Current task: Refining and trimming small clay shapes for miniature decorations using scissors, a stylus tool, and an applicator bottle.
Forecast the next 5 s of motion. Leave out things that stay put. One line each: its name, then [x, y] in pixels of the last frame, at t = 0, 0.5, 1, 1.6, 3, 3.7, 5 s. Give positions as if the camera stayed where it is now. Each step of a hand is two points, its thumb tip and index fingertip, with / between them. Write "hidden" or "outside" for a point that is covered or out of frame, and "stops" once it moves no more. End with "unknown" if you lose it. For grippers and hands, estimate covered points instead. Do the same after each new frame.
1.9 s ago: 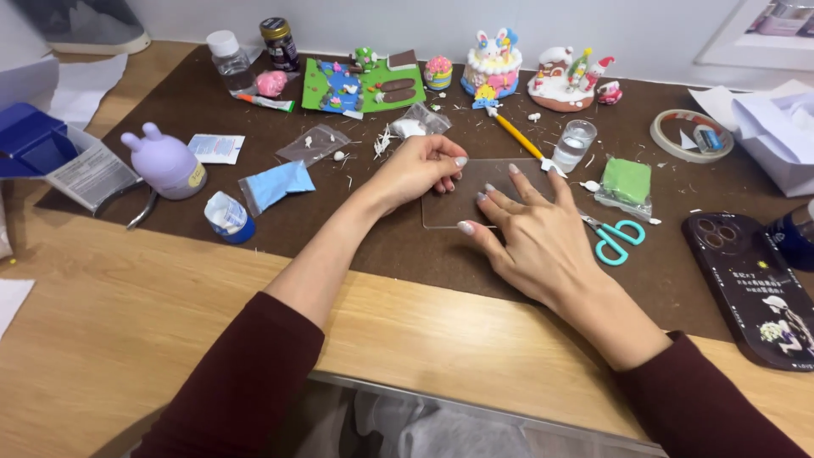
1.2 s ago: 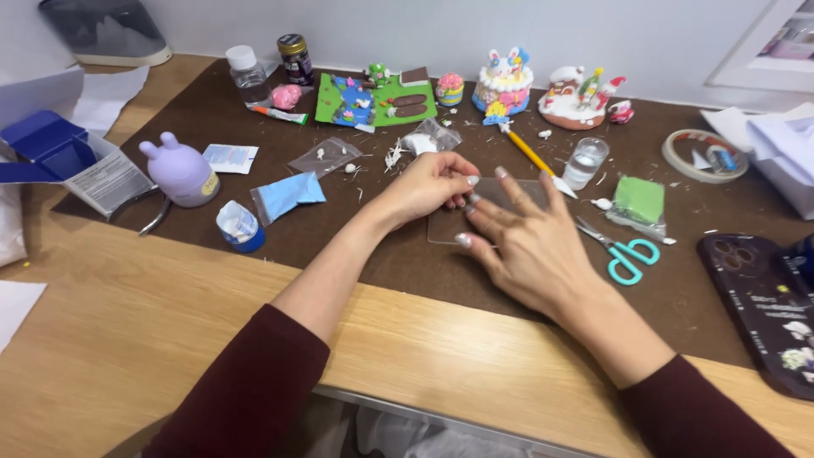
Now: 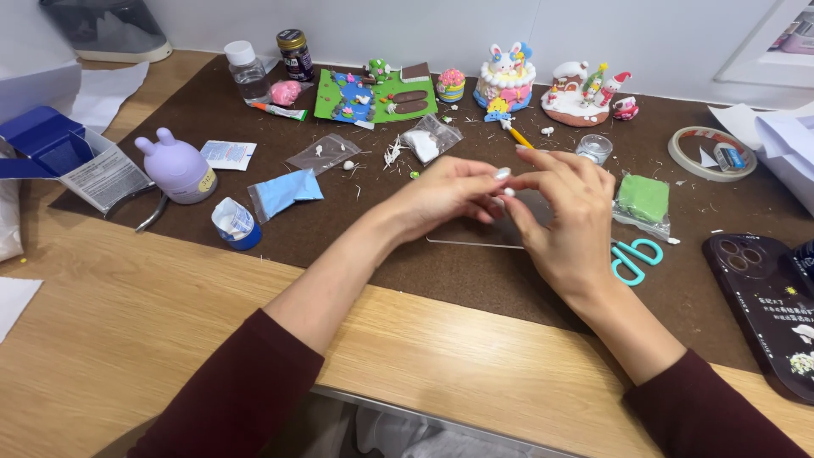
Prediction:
yellow sculpting tool with white tips: [520, 137] [520, 137] [520, 137] [520, 137] [520, 137] [542, 144] [619, 162]
small clear bottle with white cap: [593, 150] [593, 150] [583, 139] [599, 127] stops
small piece of white clay: [509, 192] hidden hidden [489, 195] hidden [502, 213] [498, 211]
left hand: [506, 181]/[518, 184] [500, 185]/[494, 182] [495, 168]/[494, 194] [505, 206]/[495, 200] [531, 211]/[516, 214] [499, 219]/[506, 209] [393, 116]/[371, 105]
right hand: [506, 195]/[512, 188] [607, 182]/[582, 126] [581, 157]/[604, 132] [643, 139]/[645, 122] [584, 194]/[582, 177] [561, 164]/[566, 165] [600, 165]/[606, 162]

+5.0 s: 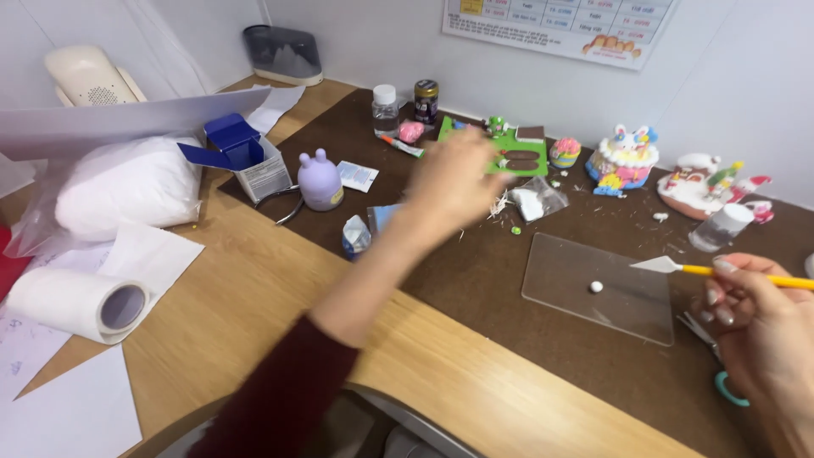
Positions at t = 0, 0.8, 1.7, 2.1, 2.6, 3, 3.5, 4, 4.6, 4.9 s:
purple bunny-shaped bottle: [320, 183] [424, 165] [618, 278] [638, 258] [617, 256] [600, 253] [586, 235] [590, 247] [598, 265] [596, 266]
yellow sculpting tool with white tips: [750, 276] [786, 272] outside [802, 273] [801, 273] [806, 274] [790, 271] [759, 277] [759, 288] [758, 285]
small piece of white clay: [595, 286] [595, 286] hidden hidden hidden hidden [599, 244] [600, 248] [608, 272] [606, 273]
left hand: [512, 177]/[493, 163] [427, 124]/[440, 133] [641, 276]/[623, 244] [634, 283]/[628, 254] [633, 275]/[623, 250] [635, 244]/[604, 230] [597, 197]/[587, 219] [598, 209]/[601, 236] [615, 229]/[600, 256] [614, 228]/[599, 254]
right hand: [720, 267]/[728, 265] [733, 256]/[740, 255] [771, 251]/[782, 256] [749, 252]/[749, 249] [746, 252]/[744, 249] [753, 252]/[748, 249] [739, 262]/[736, 255] [718, 261]/[718, 255] [727, 284]/[716, 282] [718, 279]/[715, 281]

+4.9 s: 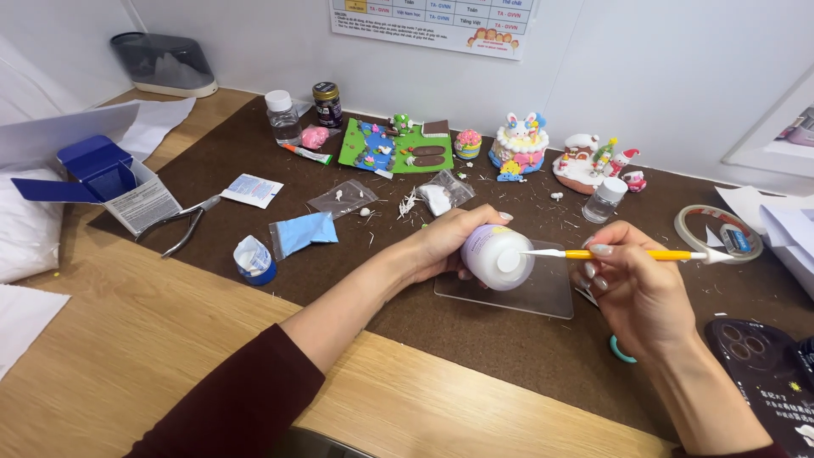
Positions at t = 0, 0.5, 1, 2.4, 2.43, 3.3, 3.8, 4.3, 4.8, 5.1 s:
purple bunny-shaped bottle: [496, 256] [493, 254] [486, 233] [508, 237] [509, 238] [489, 212] [472, 183] [227, 172] [239, 159] [233, 152]
yellow sculpting tool with white tips: [628, 254] [608, 257] [641, 263] [597, 279] [599, 281] [623, 289] [615, 294] [587, 291] [608, 269] [595, 279]
small piece of white clay: [507, 261] [506, 260] [510, 248] hidden hidden [499, 236] [529, 264] [530, 279] [539, 281] [539, 281]
left hand: [508, 216]/[499, 243] [506, 214]/[497, 241] [495, 193]/[483, 214] [522, 219]/[516, 201] [523, 220]/[516, 202] [492, 181]/[490, 174] [472, 153]/[470, 144] [242, 152]/[227, 151] [258, 147]/[239, 126] [287, 179]/[257, 150]
right hand: [600, 252]/[598, 255] [588, 253]/[586, 255] [640, 216]/[606, 267] [533, 266]/[527, 269] [534, 267]/[527, 270] [534, 253]/[522, 258] [542, 272]/[532, 272] [545, 278]/[542, 295] [580, 274]/[578, 271] [590, 279]/[589, 249]

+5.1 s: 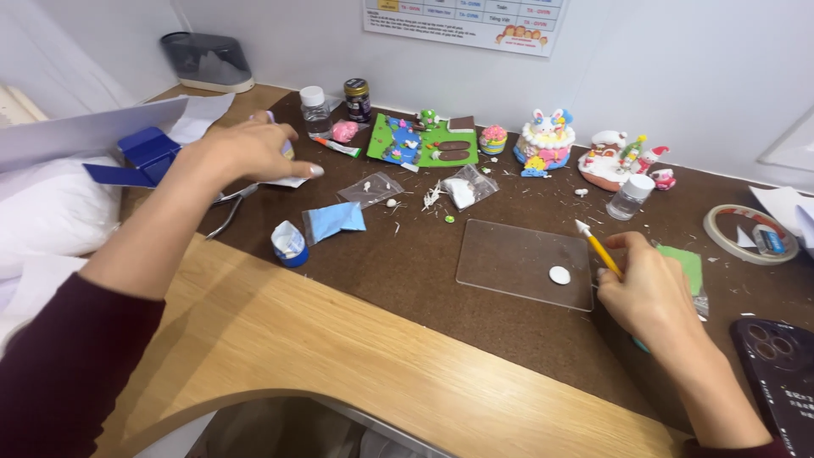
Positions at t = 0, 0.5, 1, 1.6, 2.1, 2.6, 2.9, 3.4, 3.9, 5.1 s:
yellow sculpting tool with white tips: [614, 270] [616, 260] [632, 274] stops
blue cap with crumpled white foil: [290, 244] [296, 240] [539, 226] [466, 197] stops
small piece of white clay: [560, 275] [560, 275] [560, 275] [564, 273] [566, 244] hidden hidden hidden hidden hidden
left hand: [320, 170]/[292, 143] [294, 266]/[276, 245] [555, 258]/[534, 229] [477, 223]/[463, 194] [562, 231]/[566, 248] [571, 259]/[574, 252] [568, 259]/[573, 256] [572, 251]/[561, 257] [569, 239]/[558, 257] [520, 196]/[528, 216]
right hand: [611, 275]/[612, 245] [638, 273]/[633, 242] [614, 255]/[604, 242] [570, 281]/[568, 270] [573, 249]/[566, 243] [574, 265]/[579, 199] [566, 261]/[570, 214] [570, 265]/[556, 240] [554, 256]/[549, 245] [519, 291]/[528, 261]

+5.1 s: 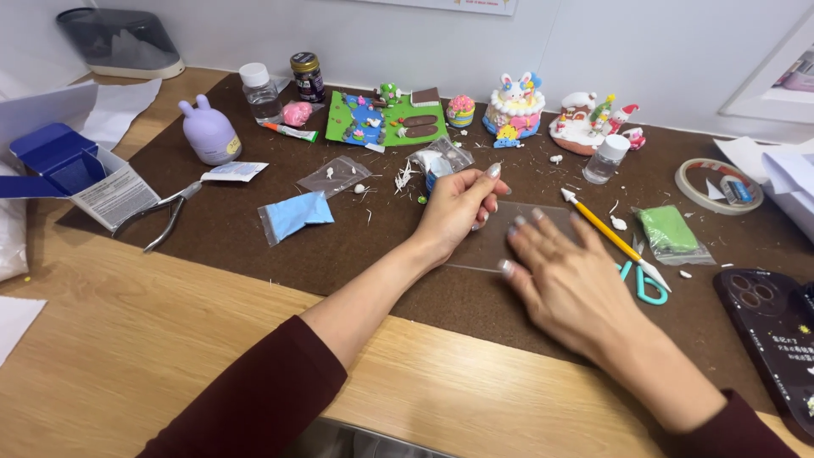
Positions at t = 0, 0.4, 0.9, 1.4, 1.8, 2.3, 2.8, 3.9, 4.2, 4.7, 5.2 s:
blue cap with crumpled white foil: [438, 172] [438, 172] [438, 172] [438, 172] [438, 172] [438, 172] [438, 172] [442, 174] [481, 175] [526, 217] [515, 191]
small piece of white clay: hidden hidden hidden [527, 242] hidden hidden hidden hidden hidden [560, 267] [560, 267]
left hand: [495, 169]/[505, 189] [496, 170]/[507, 188] [496, 169]/[504, 189] [491, 174]/[496, 193] [495, 175]/[500, 192] [493, 176]/[499, 190] [505, 183]/[510, 196] [447, 203]/[434, 167] [490, 196]/[478, 167] [530, 243]/[526, 209] [523, 214]/[516, 188]
right hand: [505, 269]/[510, 237] [517, 250]/[521, 224] [496, 287]/[513, 245] [515, 272]/[537, 239] [486, 265]/[497, 234] [509, 261]/[513, 242] [527, 249]/[526, 227] [538, 262]/[525, 232] [515, 275]/[501, 248] [580, 251]/[549, 215] [560, 311]/[565, 295]

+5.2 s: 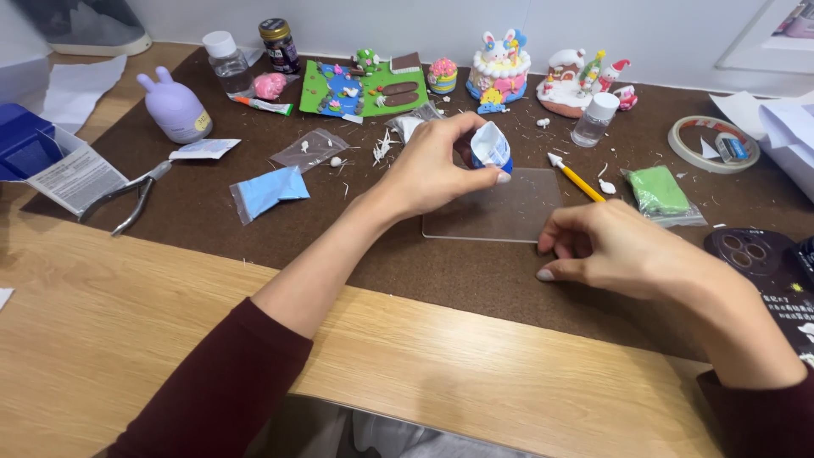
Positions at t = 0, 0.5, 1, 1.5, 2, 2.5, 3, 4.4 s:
blue cap with crumpled white foil: [490, 150] [494, 157] [503, 172] [507, 158] [501, 181] [507, 186] [507, 188] [503, 182]
left hand: [502, 176]/[495, 149] [507, 186]/[499, 153] [512, 197]/[506, 165] [524, 181]/[512, 156] [513, 211]/[499, 181] [514, 213]/[503, 177] [510, 212]/[503, 183] [513, 209]/[496, 180]
right hand: [544, 276]/[548, 260] [503, 213]/[499, 200] [502, 219]/[527, 144] [525, 211]/[518, 152] [536, 217]/[515, 162] [533, 218]/[513, 170] [531, 223]/[508, 172] [545, 202]/[523, 177]

